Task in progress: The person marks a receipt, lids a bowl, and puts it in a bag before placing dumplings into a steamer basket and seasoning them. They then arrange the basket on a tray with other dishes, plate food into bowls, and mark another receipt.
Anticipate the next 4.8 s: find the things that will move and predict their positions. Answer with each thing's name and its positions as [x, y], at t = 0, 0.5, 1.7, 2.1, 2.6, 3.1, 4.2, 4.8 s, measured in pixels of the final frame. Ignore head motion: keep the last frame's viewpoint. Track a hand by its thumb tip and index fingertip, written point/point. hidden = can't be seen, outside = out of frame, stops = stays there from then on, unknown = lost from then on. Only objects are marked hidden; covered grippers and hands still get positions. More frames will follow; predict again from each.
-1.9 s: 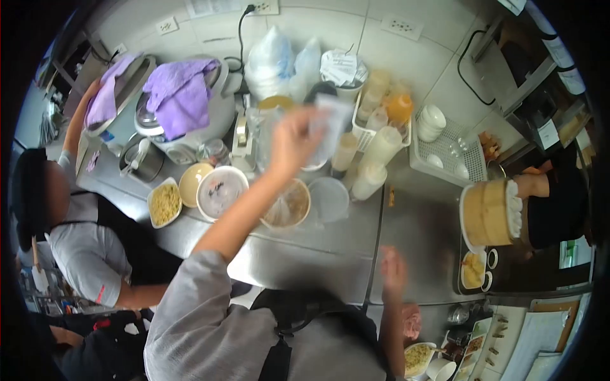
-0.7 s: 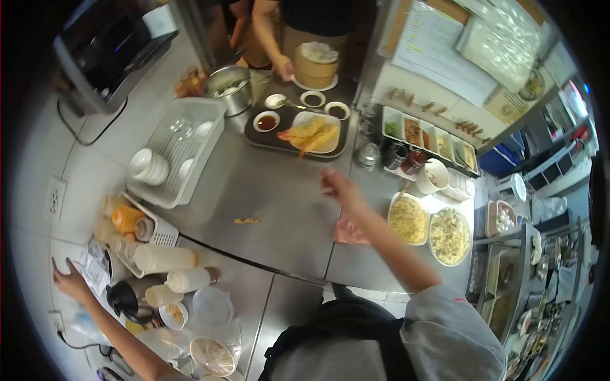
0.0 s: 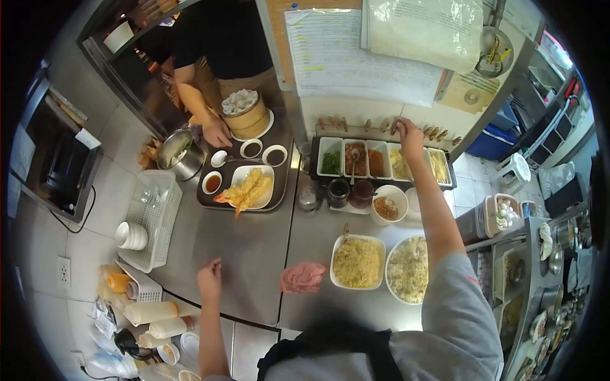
wooden clothespin: [394, 126] [442, 140] hidden hidden hidden hidden hidden hidden
left hand: [219, 267]/[216, 257] [322, 240]/[320, 234] [302, 286]/[296, 274] [263, 351]/[252, 348] outside/[245, 379] outside [171, 362]/[184, 360] [190, 346]/[201, 344]
right hand: [396, 125]/[400, 118] [348, 267]/[350, 245] [333, 264]/[329, 261] [288, 289]/[283, 282] [270, 268]/[273, 263] [284, 297]/[283, 295] unknown

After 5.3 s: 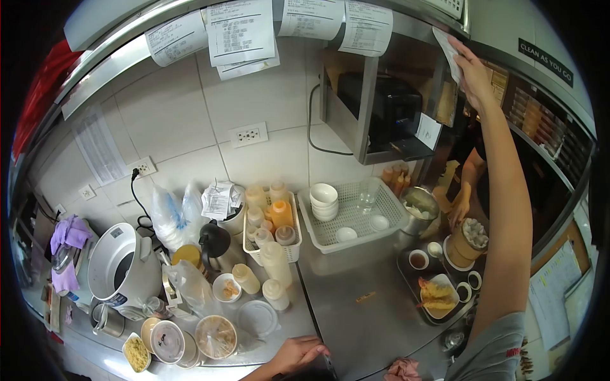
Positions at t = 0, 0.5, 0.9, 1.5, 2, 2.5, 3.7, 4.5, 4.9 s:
printed order ticket: [367, 29] [367, 29] [366, 29] [426, 43] [420, 42] stops
printed order ticket: [312, 19] [312, 19] [312, 19] [312, 19] [312, 16] [360, 30] [387, 32] stops
stacked printed order tickets: [242, 36] [242, 36] [242, 36] [242, 36] [242, 36] [259, 33] [338, 28] stops
printed order ticket: [177, 38] [177, 38] [177, 38] [177, 38] [177, 38] [177, 38] [186, 41] [277, 22] [277, 22]
left hand: [322, 347]/[326, 352] [321, 349]/[324, 353] [324, 355]/[325, 361] [322, 358]/[325, 359] [207, 120]/[208, 90] [257, 62]/[264, 29] [174, 51]/[183, 31] [255, 134]/[247, 93] outside
right hand: [453, 53]/[447, 38] [397, 57]/[395, 52] [394, 41]/[393, 33] [432, 52]/[431, 35] [333, 36]/[326, 27] [384, 41]/[366, 22] [322, 345]/[314, 338] [323, 380]/[317, 373] outside

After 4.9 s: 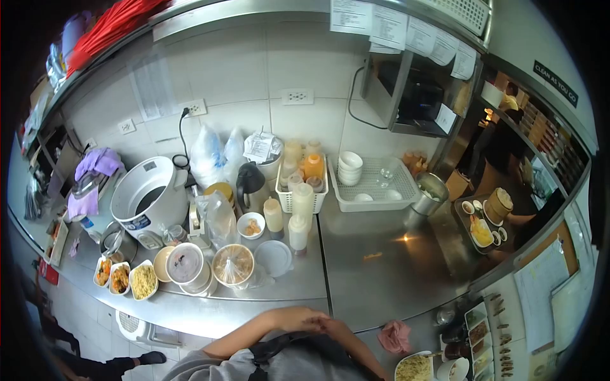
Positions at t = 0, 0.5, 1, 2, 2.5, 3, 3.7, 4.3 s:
white bowl of stir-fried vegetables: [103, 271] [103, 271] [103, 271] [107, 272] [97, 284] [152, 299] [287, 277] [287, 275]
white bowl of stir-fried vegetables: [120, 279] [120, 279] [120, 279] [118, 279] [113, 289] [242, 330] [363, 313] [364, 305]
pink cloth: [394, 336] [394, 336] [394, 336] [394, 336] [394, 336] [394, 336] [394, 336] [405, 295]
left hand: [316, 328]/[330, 319] [319, 346]/[323, 338] [293, 362]/[293, 353] [97, 280]/[99, 278] [89, 291]/[94, 294] [124, 301]/[132, 299] [262, 286]/[257, 279] [338, 297]/[336, 302]
right hand: [315, 329]/[312, 323] [360, 340]/[361, 334] [332, 353]/[334, 348] [127, 289]/[133, 289] [122, 299]/[128, 296] [263, 353]/[266, 343] [377, 345]/[389, 336] [416, 293]/[419, 290]

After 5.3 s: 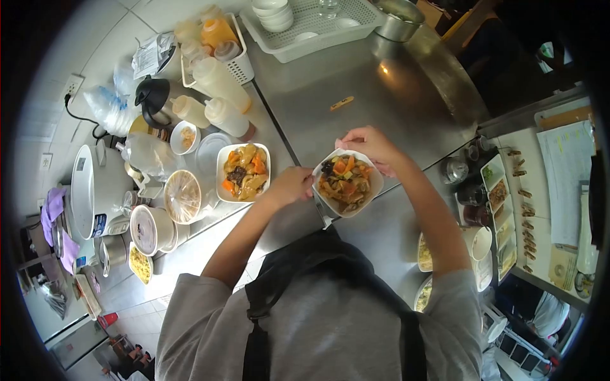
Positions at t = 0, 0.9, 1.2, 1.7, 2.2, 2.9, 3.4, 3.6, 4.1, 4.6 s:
white bowl of stir-fried vegetables: [347, 182] [347, 189] [346, 187] [339, 199] [330, 205] [338, 199] [364, 210] [359, 212] [376, 234] [381, 236]
pink cloth: [367, 152] [372, 152] [384, 170] [382, 168] [378, 174] [379, 190] [383, 217] [387, 230] [376, 221] hidden
left hand: [314, 178]/[316, 182] [317, 179]/[317, 178] [319, 154]/[314, 151] [331, 156]/[326, 154] [312, 167]/[306, 165] [324, 208]/[331, 211] [336, 209]/[336, 219] [337, 187]/[340, 199] [387, 195]/[382, 200] [388, 208]/[382, 210]
right hand: [344, 148]/[345, 148] [380, 172]/[387, 171] [386, 172]/[390, 170] [371, 179]/[376, 182] [361, 193]/[363, 191] [374, 203]/[372, 203] [358, 225]/[365, 216] [360, 226]/[380, 211] [364, 228]/[372, 221] [370, 234]/[374, 234]

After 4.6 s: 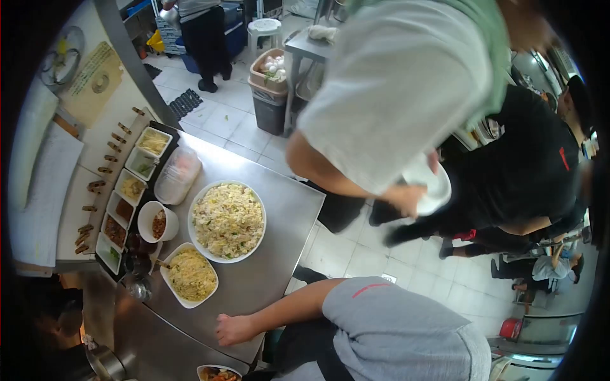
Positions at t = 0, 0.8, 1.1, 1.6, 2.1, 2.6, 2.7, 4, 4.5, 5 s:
white bowl of stir-fried vegetables: [219, 374] hidden hidden [216, 372] [223, 363] [212, 376] [208, 378] [176, 334] stops
pink cloth: hidden hidden hidden hidden [201, 339] [246, 336] [241, 331] [233, 331] stops
left hand: [205, 345]/[211, 340] [213, 303]/[216, 303] [212, 301]/[214, 301] [221, 346]/[221, 343] outside/[234, 375] outside outside [196, 370]/[189, 366] [211, 376]/[204, 375] [210, 369]/[202, 370]
right hand: [232, 345]/[229, 342] [216, 329]/[207, 325] [224, 340]/[214, 334] [222, 338]/[221, 337] [195, 339]/[184, 344] [213, 347]/[219, 349] [210, 345]/[203, 339] [137, 162]/[138, 161] [130, 158]/[131, 154] [127, 157]/[129, 154]

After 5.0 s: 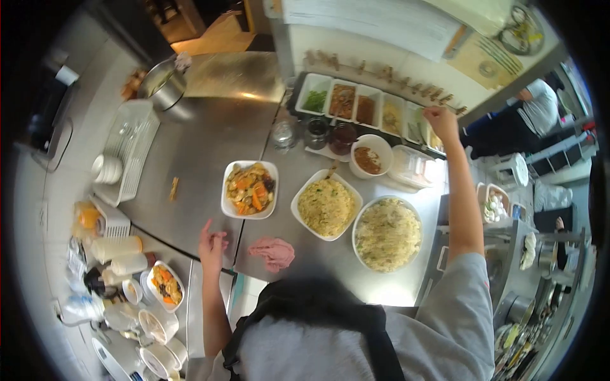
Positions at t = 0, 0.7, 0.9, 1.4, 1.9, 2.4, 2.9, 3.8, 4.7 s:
white bowl of stir-fried vegetables: [250, 190] [250, 190] [250, 190] [250, 190] [250, 190] [250, 190] [250, 190] [250, 190] [230, 179]
translucent squeeze bottle of dark sauce: [131, 264] [131, 264] [131, 264] [131, 264] [131, 250] [272, 173] [290, 173] [127, 246] [132, 251]
pinch of green garnish: [426, 114] [238, 190] [240, 194] [240, 194] [240, 194] [240, 194] [240, 194] [240, 194] [222, 179]
left hand: [219, 233]/[211, 220] [223, 265]/[218, 249] [214, 272]/[210, 258] [129, 266]/[113, 269] [132, 255]/[115, 251] [198, 263]/[182, 240] [206, 269]/[194, 250] [131, 246]/[117, 254] [213, 199]/[218, 191]
right hand: [425, 112]/[426, 111] [246, 196]/[239, 187] [249, 209]/[241, 187] [268, 246]/[270, 239] [151, 265]/[132, 236] [289, 178]/[261, 159] [296, 175]/[268, 163] [322, 227]/[316, 231] [316, 214]/[316, 209]

